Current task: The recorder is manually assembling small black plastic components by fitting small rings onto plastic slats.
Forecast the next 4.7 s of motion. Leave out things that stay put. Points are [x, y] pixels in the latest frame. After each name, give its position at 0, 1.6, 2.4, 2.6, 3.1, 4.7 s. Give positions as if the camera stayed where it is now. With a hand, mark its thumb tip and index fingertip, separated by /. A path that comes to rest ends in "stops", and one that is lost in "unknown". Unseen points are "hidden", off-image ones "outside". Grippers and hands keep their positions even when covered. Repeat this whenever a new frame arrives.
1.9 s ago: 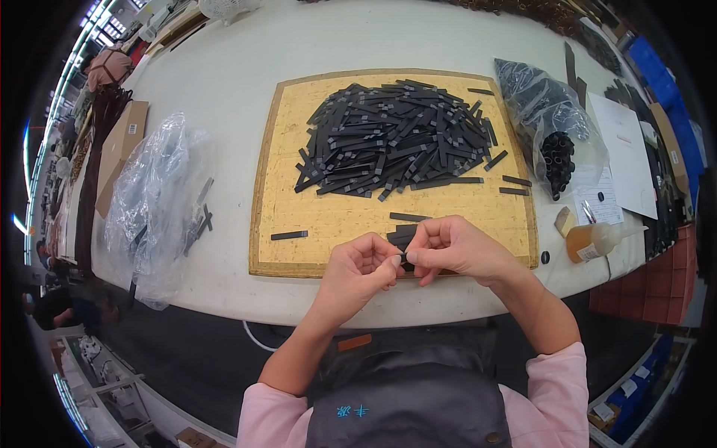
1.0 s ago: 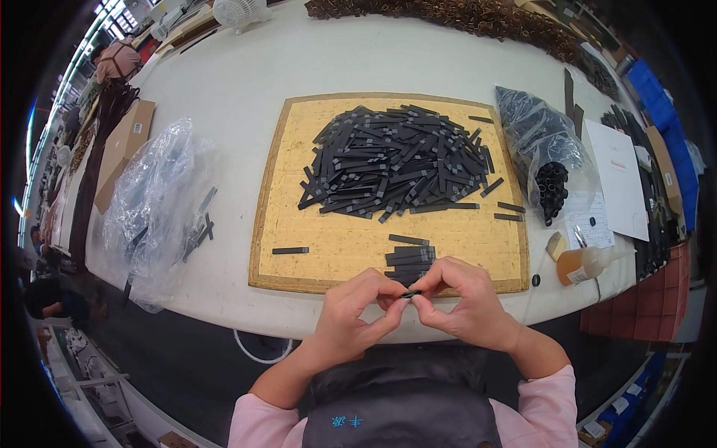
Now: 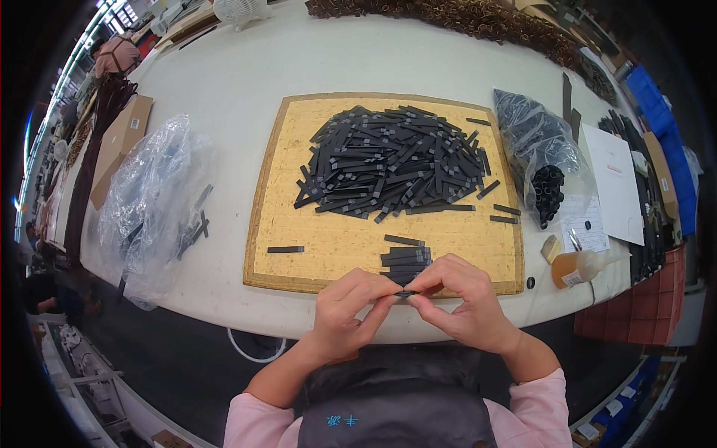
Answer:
black plastic strip (loop piece): [403, 293] [394, 271] [388, 263] [384, 256] [373, 266] [369, 248]
left hand: [389, 296]/[395, 288] [382, 277]/[388, 265] [383, 277]/[386, 261] [374, 272]/[377, 254] [365, 277]/[368, 262] [363, 263]/[364, 258]
right hand: [414, 299]/[414, 289] [404, 281]/[409, 268] [390, 266]/[392, 272] [393, 255]/[389, 266] [379, 268]/[377, 272] [377, 260]/[379, 256]

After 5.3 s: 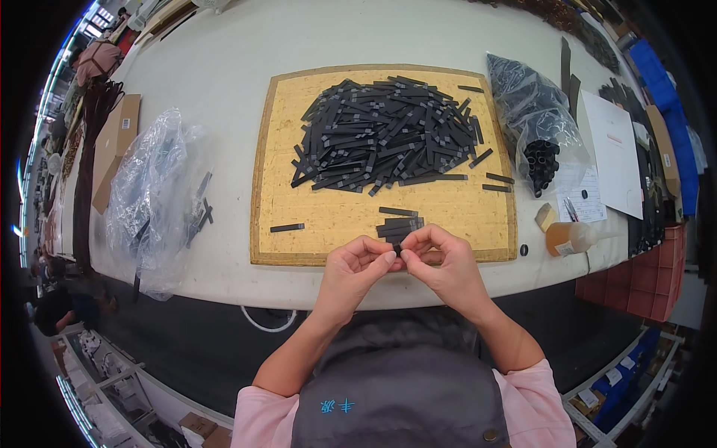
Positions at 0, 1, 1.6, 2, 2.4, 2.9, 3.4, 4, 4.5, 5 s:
black plastic strip (loop piece): [397, 249] hidden [463, 222] stops
black plastic strip (loop piece): [403, 222] [403, 222] [403, 222] [395, 223] [411, 227] [399, 278] [398, 288] [403, 275] [409, 288] [403, 294]
left hand: [390, 257]/[391, 251] [383, 234]/[384, 221] [384, 231]/[383, 221] [383, 230]/[381, 223] [374, 229]/[371, 212] [391, 266]/[400, 265] [391, 288]/[391, 283] [385, 281]/[385, 270] [390, 290]/[394, 282] [397, 295]/[396, 289]
right hand: [404, 257]/[406, 250] [457, 224]/[465, 220] [409, 227]/[408, 218] [412, 226]/[414, 220] [433, 224]/[429, 216] [417, 256]/[397, 263] [402, 294]/[393, 276] [407, 282]/[404, 264] [425, 279]/[414, 265] [414, 297]/[409, 290]

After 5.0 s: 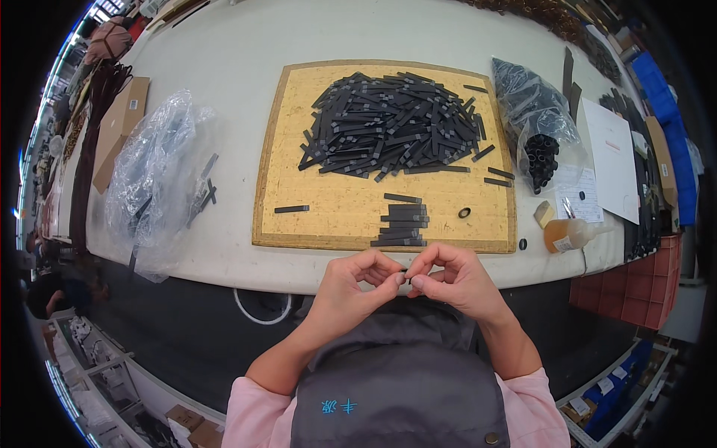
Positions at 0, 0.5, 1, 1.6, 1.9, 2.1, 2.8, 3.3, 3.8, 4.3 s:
black plastic strip (loop piece): [406, 276] [405, 272] [403, 270] [404, 270] [404, 270] [404, 271] [409, 289] [409, 291] stops
right hand: [416, 281]/[411, 273] [411, 277]/[412, 272] [407, 269]/[415, 273] [408, 269]/[413, 273] [408, 269]/[415, 273] [408, 269]/[415, 273] [414, 294]/[424, 287] [414, 300]/[417, 287] [416, 295]/[418, 286] [412, 300]/[414, 293]

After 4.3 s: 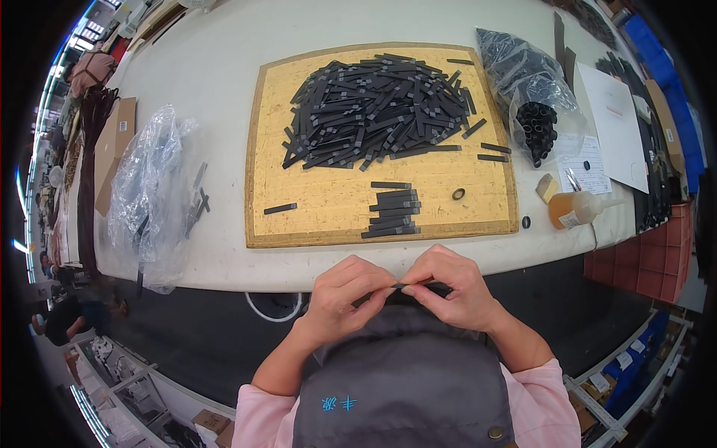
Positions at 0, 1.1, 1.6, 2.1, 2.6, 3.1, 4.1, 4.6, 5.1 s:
black plastic strip (loop piece): [399, 286] [400, 282] [399, 267] [403, 256] [397, 255] [396, 254] [443, 226] hidden hidden
left hand: [384, 290]/[391, 279] [391, 288]/[393, 279] [390, 270]/[397, 256] [392, 266]/[392, 256] [393, 264]/[392, 256] [395, 260]/[393, 256] [407, 239]/[411, 234] [376, 192]/[377, 179] [371, 198]/[367, 192]
right hand: [409, 291]/[408, 283] [399, 286]/[399, 285] [409, 272]/[410, 263] [405, 264]/[410, 261] [401, 258]/[405, 259] [405, 264]/[406, 257] [450, 235]/[454, 229] [436, 194]/[440, 187] [401, 196]/[403, 190]

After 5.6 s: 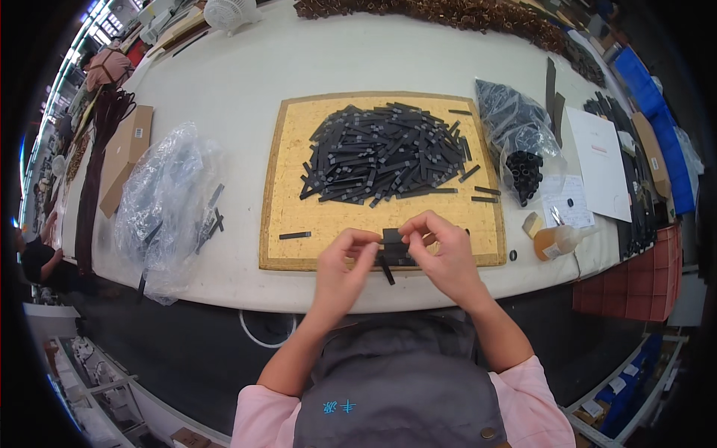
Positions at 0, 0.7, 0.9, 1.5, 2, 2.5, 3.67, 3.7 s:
black plastic strip (loop piece): [388, 272] [374, 287] [376, 285] [391, 257] [425, 241] [405, 311] [404, 287] [404, 286]
left hand: [369, 247]/[370, 242] [371, 285]/[369, 277] [374, 274]/[374, 271] [394, 282]/[389, 253] [404, 314]/[395, 316] [401, 305]/[413, 312] [395, 293]/[396, 283] [396, 292]/[397, 282]
right hand: [414, 240]/[411, 236] [387, 297]/[391, 293] [392, 288]/[391, 289] [407, 263]/[401, 271] [432, 253]/[426, 259] [406, 306]/[398, 308] [412, 277]/[410, 283] [412, 277]/[409, 283]

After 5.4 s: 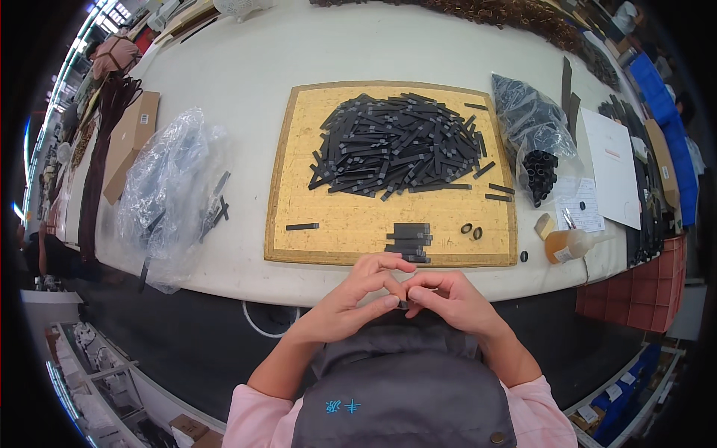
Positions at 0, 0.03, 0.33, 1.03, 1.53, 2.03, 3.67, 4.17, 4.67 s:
black plastic strip (loop piece): [404, 302] [405, 299] [408, 285] [418, 286] [409, 297] stops
left hand: [397, 302]/[403, 301] [395, 302]/[400, 299] [389, 294]/[392, 282] [400, 293]/[402, 290] [403, 297]/[399, 297] [402, 297]/[399, 296] unknown
right hand: [409, 297]/[394, 298] [409, 297]/[394, 295] [409, 293]/[400, 276] [429, 286]/[421, 280] [419, 298]/[416, 295] [414, 294]/[411, 291] stops

